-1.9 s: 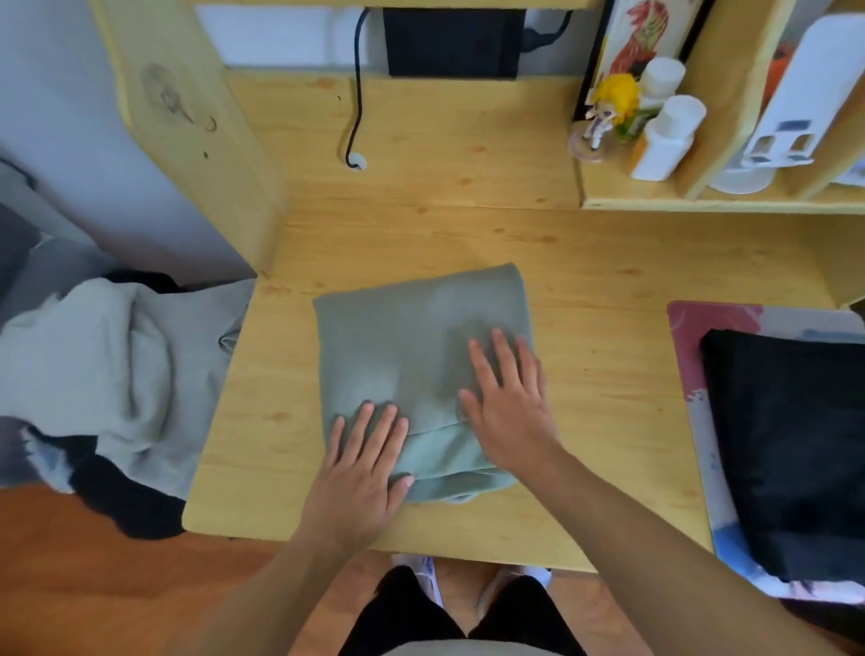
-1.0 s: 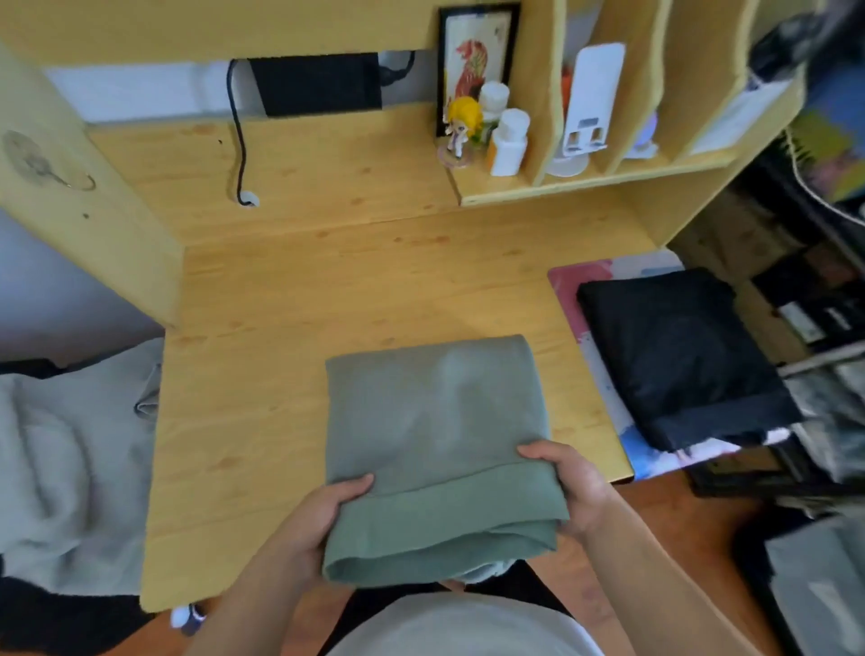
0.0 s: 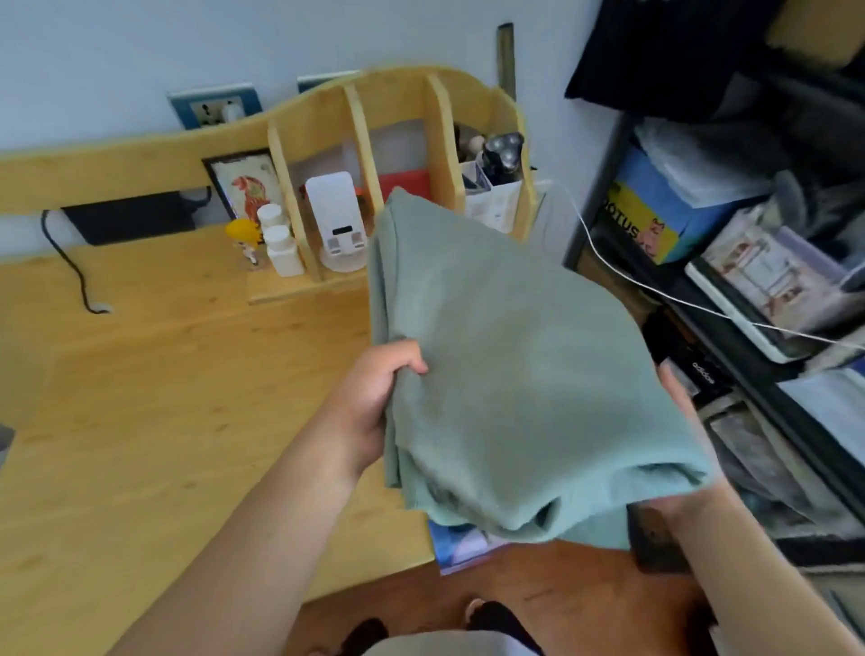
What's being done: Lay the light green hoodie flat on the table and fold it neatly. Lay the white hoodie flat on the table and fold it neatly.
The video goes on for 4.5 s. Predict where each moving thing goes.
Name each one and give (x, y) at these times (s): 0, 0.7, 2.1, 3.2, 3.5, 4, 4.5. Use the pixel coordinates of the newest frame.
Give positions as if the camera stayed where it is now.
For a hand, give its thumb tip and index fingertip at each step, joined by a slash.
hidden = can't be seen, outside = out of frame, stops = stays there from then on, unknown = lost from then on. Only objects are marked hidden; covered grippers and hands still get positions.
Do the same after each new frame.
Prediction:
light green hoodie: (520, 379) (501, 405) (317, 558) stops
left hand: (431, 377)/(455, 359) (441, 452)/(403, 432) outside outside outside outside outside
right hand: (658, 357)/(600, 365) (559, 411)/(565, 393) outside/(49, 631) outside outside outside outside

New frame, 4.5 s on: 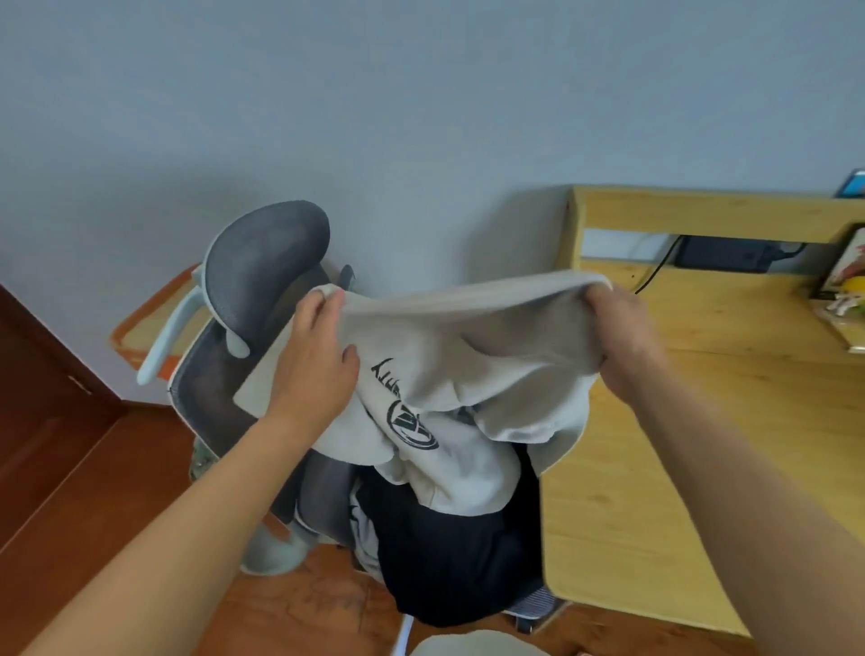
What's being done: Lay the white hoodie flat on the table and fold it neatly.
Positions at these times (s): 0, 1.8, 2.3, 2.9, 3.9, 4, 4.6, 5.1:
white hoodie with black logo: (446, 379) outside outside outside (820, 483) (829, 484) outside outside
left hand: (350, 345)/(339, 292) outside outside/(862, 620) (836, 474)/(850, 461) (657, 439)/(648, 438) (676, 419)/(670, 420) (791, 454)/(746, 453) outside
right hand: (581, 289)/(567, 300) outside outside outside outside outside outside outside

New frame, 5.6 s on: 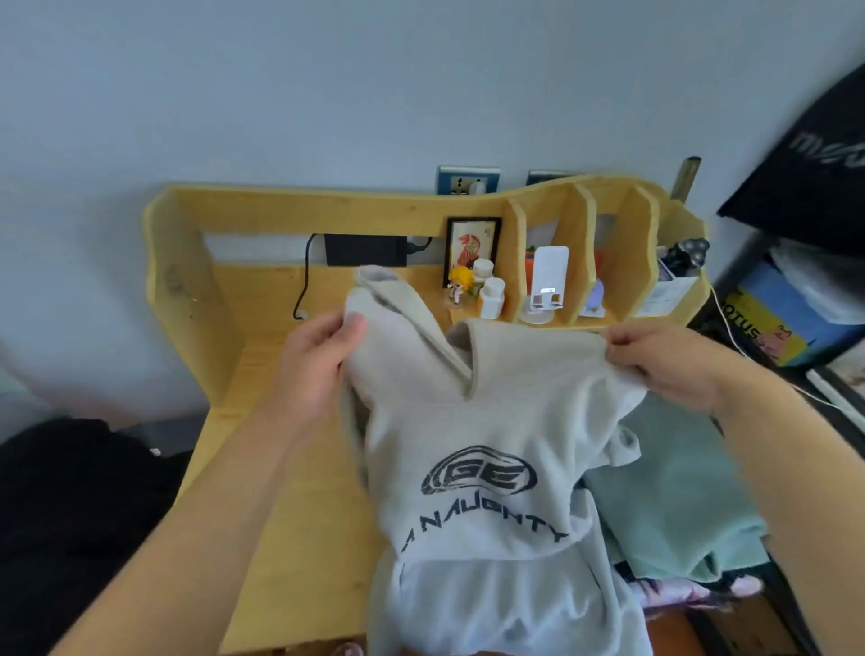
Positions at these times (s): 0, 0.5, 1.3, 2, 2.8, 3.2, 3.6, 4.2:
white hoodie with black logo: (487, 494) (494, 507) (431, 571) (343, 470) (352, 496) (386, 466) (420, 470) (401, 475)
left hand: (373, 312)/(384, 318) (370, 333)/(379, 332) (130, 346)/(177, 313) (243, 294)/(228, 274) (335, 480)/(337, 445) (402, 482)/(404, 451) (433, 483)/(424, 443) (473, 480)/(454, 443)
right hand: (607, 361)/(582, 363) (597, 297)/(591, 322) (608, 239)/(590, 255) (428, 289)/(421, 248) (523, 467)/(531, 454) (750, 333)/(769, 336) (711, 455)/(726, 447) (718, 431)/(731, 432)

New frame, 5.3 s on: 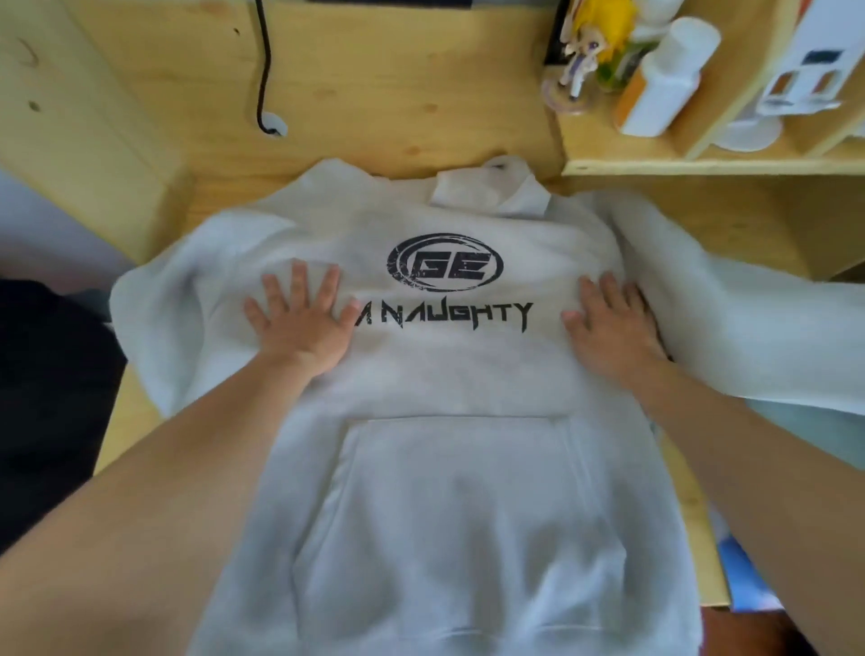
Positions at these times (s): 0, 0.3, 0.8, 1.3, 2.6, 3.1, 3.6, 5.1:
white hoodie with black logo: (439, 372) (426, 394) (425, 431) (440, 476) (463, 489) (445, 442) (434, 406) (437, 444)
left hand: (353, 304)/(334, 271) (294, 571)/(275, 516) outside/(355, 629) outside outside/(478, 627) outside outside/(229, 652) outside
right hand: (574, 315)/(590, 280) (671, 600)/(685, 575) outside outside/(709, 655) outside outside outside/(573, 625) (486, 465)/(519, 412)

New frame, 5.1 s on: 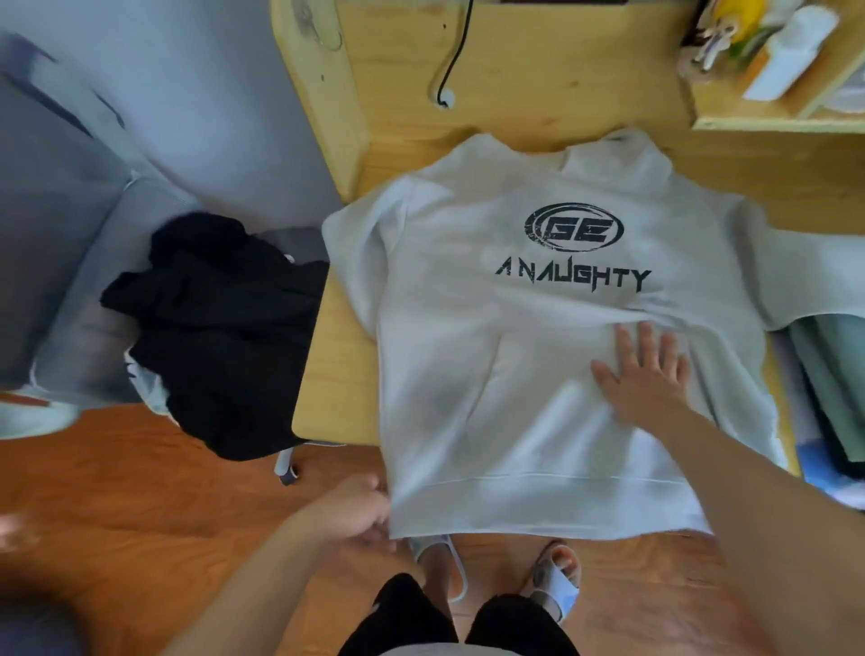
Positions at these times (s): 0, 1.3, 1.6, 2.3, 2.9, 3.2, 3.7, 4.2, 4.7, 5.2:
white hoodie with black logo: (561, 338) (580, 316) (564, 312) (535, 291) (549, 294) (550, 293) (563, 309) (555, 309) (561, 317) (524, 316)
left hand: (380, 525)/(394, 498) (430, 319)/(417, 318) (396, 300)/(364, 306) (270, 224)/(275, 211) (238, 292)/(241, 247) (257, 226)/(273, 184) (355, 355)/(350, 350) (383, 402)/(382, 362) (387, 342)/(377, 329) (343, 249)/(335, 246)
right hand: (596, 362)/(624, 327) (655, 278)/(675, 252) (537, 248)/(554, 211) (516, 203)/(542, 175) (483, 367)/(510, 333) (483, 367)/(505, 330) (559, 349)/(570, 336) (447, 331)/(444, 339) (661, 386)/(694, 375) (573, 399)/(597, 352)

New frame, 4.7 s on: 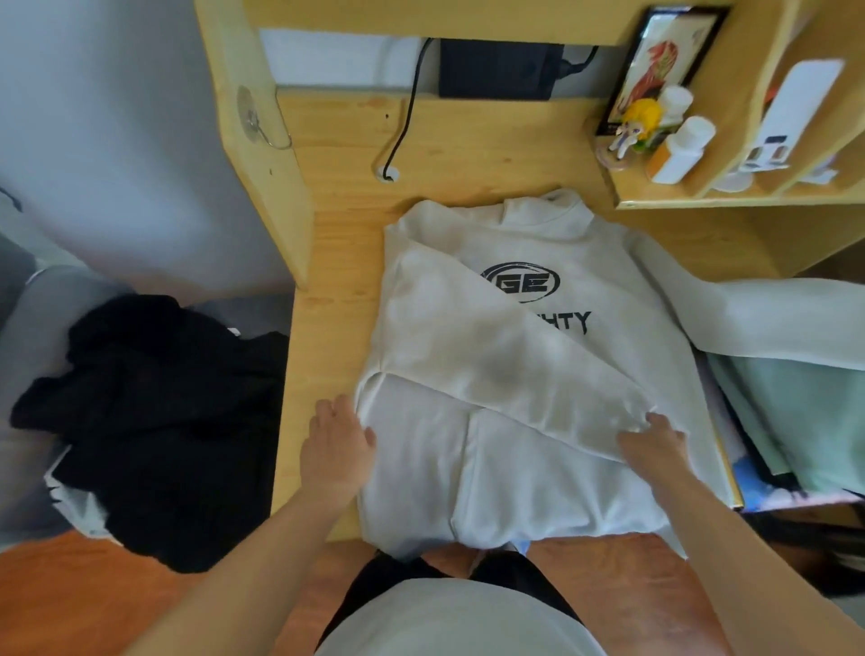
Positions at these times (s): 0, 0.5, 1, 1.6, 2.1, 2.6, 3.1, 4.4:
white hoodie with black logo: (527, 376) (493, 377) (482, 366) (481, 374) (512, 377) (509, 376) (499, 371) (503, 381)
left hand: (365, 426)/(353, 414) (306, 331)/(295, 328) (414, 382)/(410, 389) (314, 461)/(329, 393) (340, 455)/(330, 399) (349, 447)/(336, 417) (402, 368)/(371, 328) (378, 389)/(385, 379)
right hand: (625, 436)/(647, 418) (550, 456)/(563, 406) (469, 395)/(473, 397) (614, 463)/(648, 469) (598, 440)/(614, 395) (569, 358)/(565, 341) (531, 218)/(554, 210) (642, 402)/(610, 377)

